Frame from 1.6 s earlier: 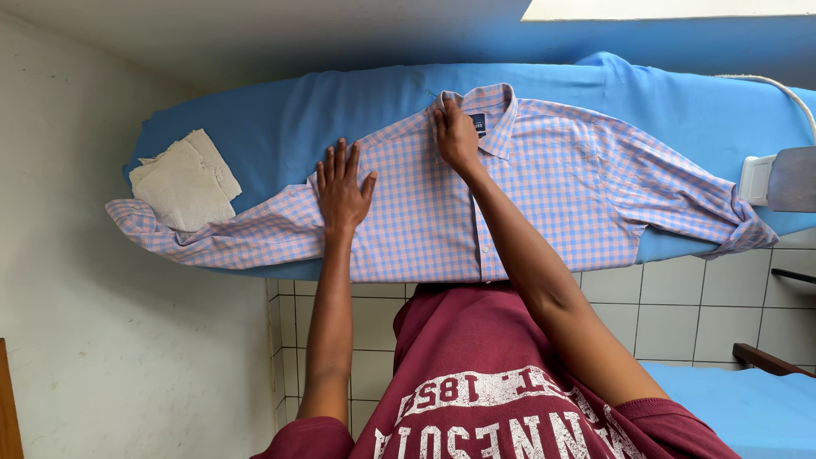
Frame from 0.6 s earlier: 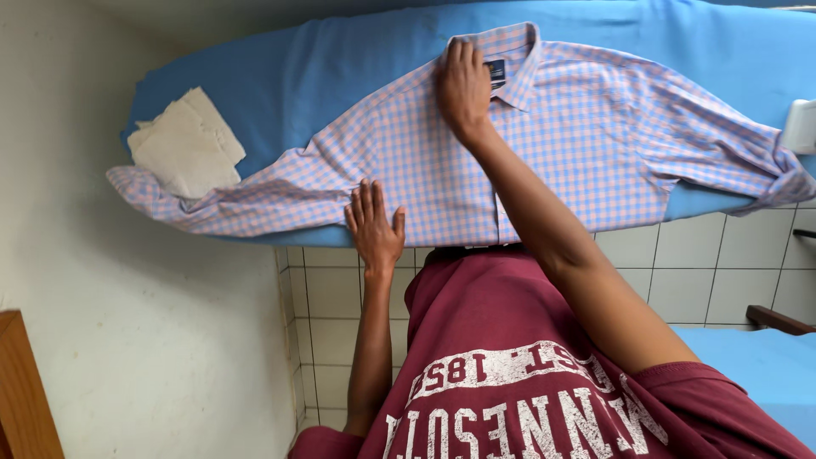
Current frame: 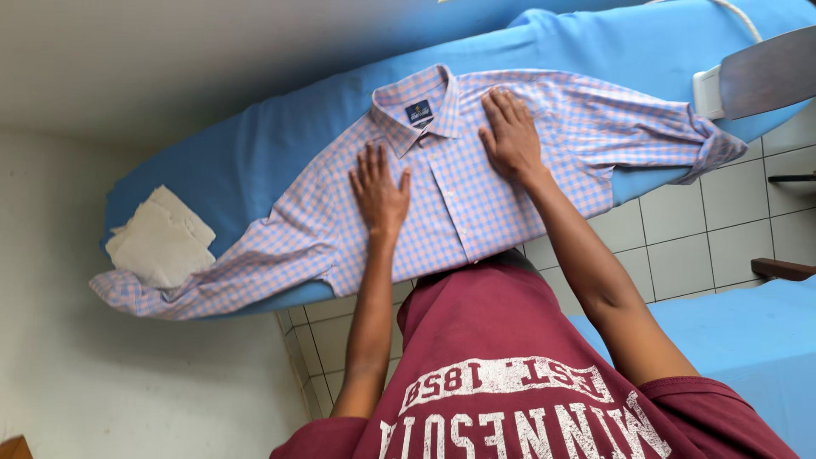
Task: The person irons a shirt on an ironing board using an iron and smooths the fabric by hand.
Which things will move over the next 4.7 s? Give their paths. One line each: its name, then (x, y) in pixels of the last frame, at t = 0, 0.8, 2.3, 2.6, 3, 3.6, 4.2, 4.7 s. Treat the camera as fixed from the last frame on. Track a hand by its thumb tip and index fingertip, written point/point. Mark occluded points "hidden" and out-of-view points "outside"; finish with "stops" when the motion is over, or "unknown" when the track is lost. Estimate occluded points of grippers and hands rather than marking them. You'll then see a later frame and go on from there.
left hand: (409, 170)/(380, 144) (508, 128)/(501, 97) (535, 191)/(520, 156) (538, 179)/(519, 144) (541, 169)/(526, 135) (571, 209)/(544, 179) (589, 221)/(570, 192) (611, 205)/(578, 174)
right hand: (483, 128)/(488, 96) (524, 119)/(528, 88) (581, 200)/(583, 176) (588, 217)/(596, 192) (607, 231)/(615, 208) (629, 243)/(616, 228) (632, 275)/(614, 252) (597, 335)/(558, 316)

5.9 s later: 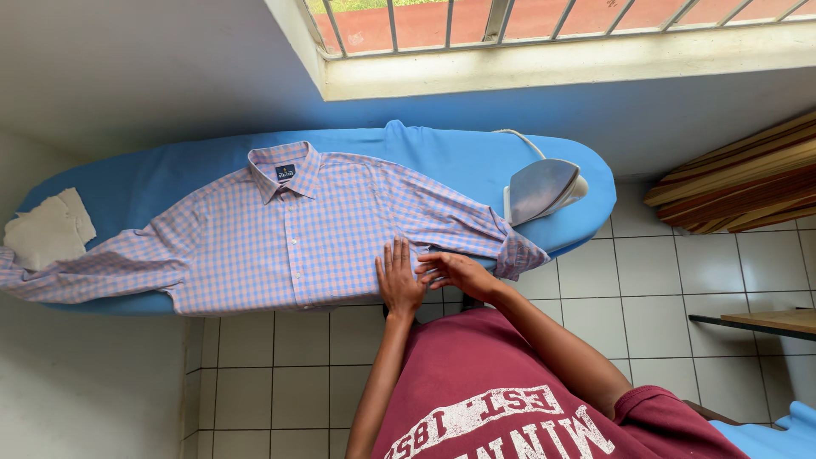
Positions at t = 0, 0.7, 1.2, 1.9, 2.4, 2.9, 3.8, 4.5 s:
white clothes iron: (544, 191) (544, 191) (515, 223) (383, 322) (350, 329) (303, 329) (268, 329) (246, 314)
left hand: (425, 265)/(405, 241) (449, 290)/(427, 271) (420, 308)/(396, 290) (346, 421)/(352, 384) (402, 377)/(401, 373) (288, 369)/(295, 352) (259, 332)/(246, 318) (253, 332)/(237, 318)
right hand: (439, 263)/(417, 265) (563, 207)/(573, 176) (537, 224)/(536, 213) (388, 314)/(385, 293) (348, 330)/(333, 315) (301, 334)/(284, 325) (275, 335)/(264, 319) (249, 320)/(237, 305)

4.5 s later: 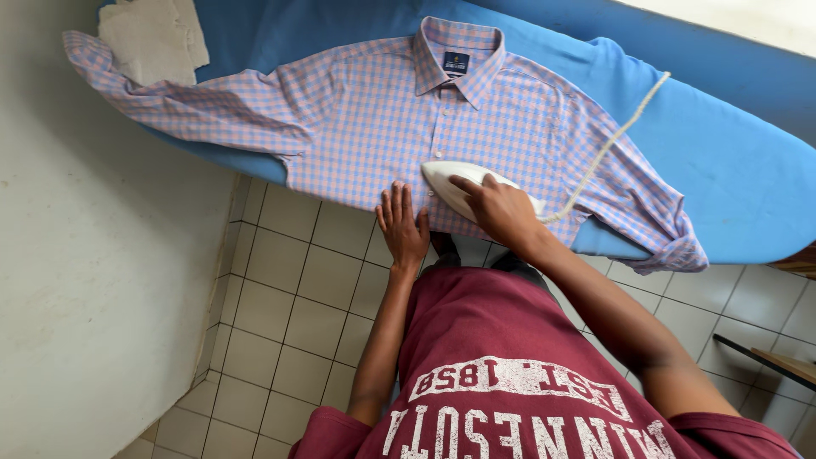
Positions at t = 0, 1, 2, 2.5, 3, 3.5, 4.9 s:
white clothes iron: (476, 190) (453, 137) (524, 194) (543, 220) (557, 217) (506, 168) (512, 137)
left hand: (423, 209)/(406, 186) (430, 196)/(415, 160) (394, 167)/(395, 138) (454, 165)/(440, 130) (446, 185)/(440, 143) (424, 135)/(426, 101) (482, 73)/(479, 58)
right hand: (466, 197)/(452, 173) (446, 134)/(436, 110) (518, 199)/(521, 169) (533, 227)/(526, 200) (554, 226)/(555, 200) (506, 175)/(509, 146) (513, 134)/(511, 110)

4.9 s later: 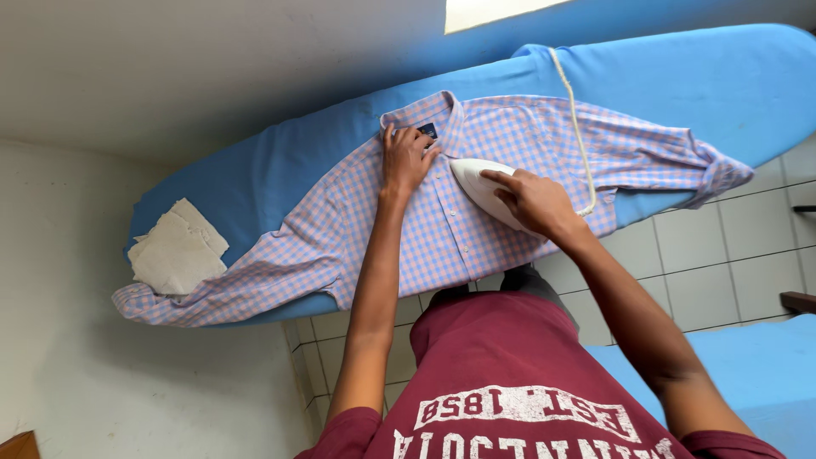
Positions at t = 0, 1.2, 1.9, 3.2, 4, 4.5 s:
white clothes iron: (497, 193) (483, 160) (490, 181) (538, 177) (491, 109) (506, 101)
left hand: (439, 147)/(429, 135) (428, 130)/(428, 135) (426, 132)/(426, 133) (463, 129)/(445, 133) (448, 99)/(445, 110) (446, 98)/(444, 99)
right hand: (497, 192)/(483, 172) (478, 171)/(454, 155) (495, 193)/(470, 179) (537, 185)/(528, 162) (486, 106)/(483, 82) (502, 96)/(501, 72)

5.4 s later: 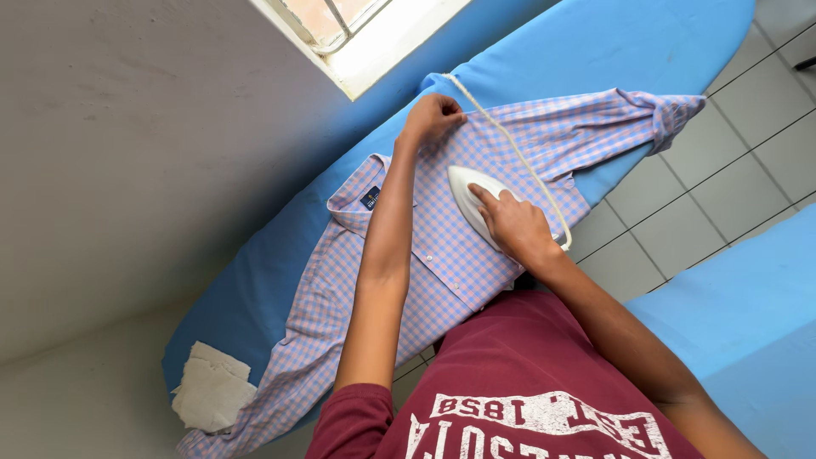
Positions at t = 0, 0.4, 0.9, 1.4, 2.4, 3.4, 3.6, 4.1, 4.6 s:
white clothes iron: (486, 207) (464, 165) (467, 159) (427, 176) (490, 223) (512, 240) (472, 229) (430, 183) (449, 172)
left hand: (465, 119)/(457, 122) (448, 114)/(444, 113) (404, 155)/(396, 157) (375, 160)/(365, 162) (370, 152)/(359, 159) (414, 195)/(399, 177) (376, 162)/(363, 169) (368, 152)/(373, 163) (371, 155)/(374, 167)
right hand: (480, 211)/(471, 183) (453, 169)/(444, 143) (457, 153)/(451, 128) (420, 177)/(407, 157) (473, 228)/(458, 206) (510, 238)/(501, 216) (465, 223)/(456, 201) (418, 179)/(409, 159) (439, 166)/(432, 144)

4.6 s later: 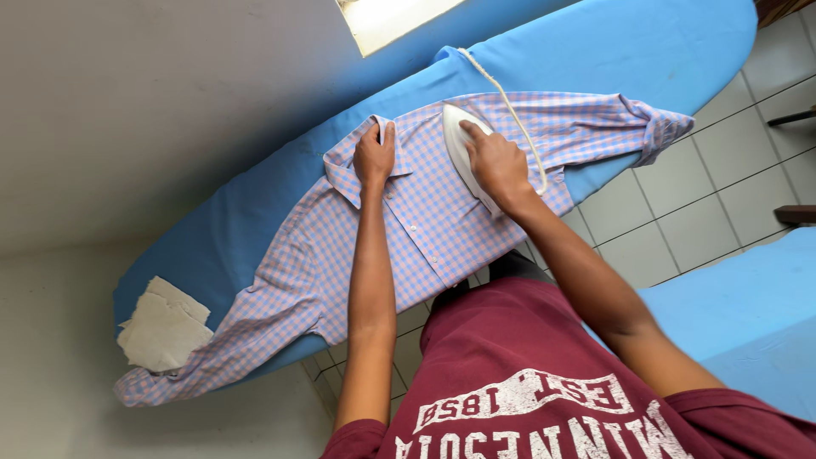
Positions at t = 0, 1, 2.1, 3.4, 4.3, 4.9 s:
white clothes iron: (474, 156) (487, 239) (550, 268) (477, 208) (494, 165) (518, 173)
left hand: (393, 124)/(392, 138) (386, 136)/(383, 135) (483, 257)/(461, 226) (411, 132)/(405, 145) (409, 130)/(409, 142) (502, 111)/(497, 105)
right hand: (466, 147)/(462, 124) (482, 247)/(470, 225) (548, 264)/(538, 241) (471, 207)/(465, 183) (484, 163)/(478, 141) (509, 166)/(504, 141)

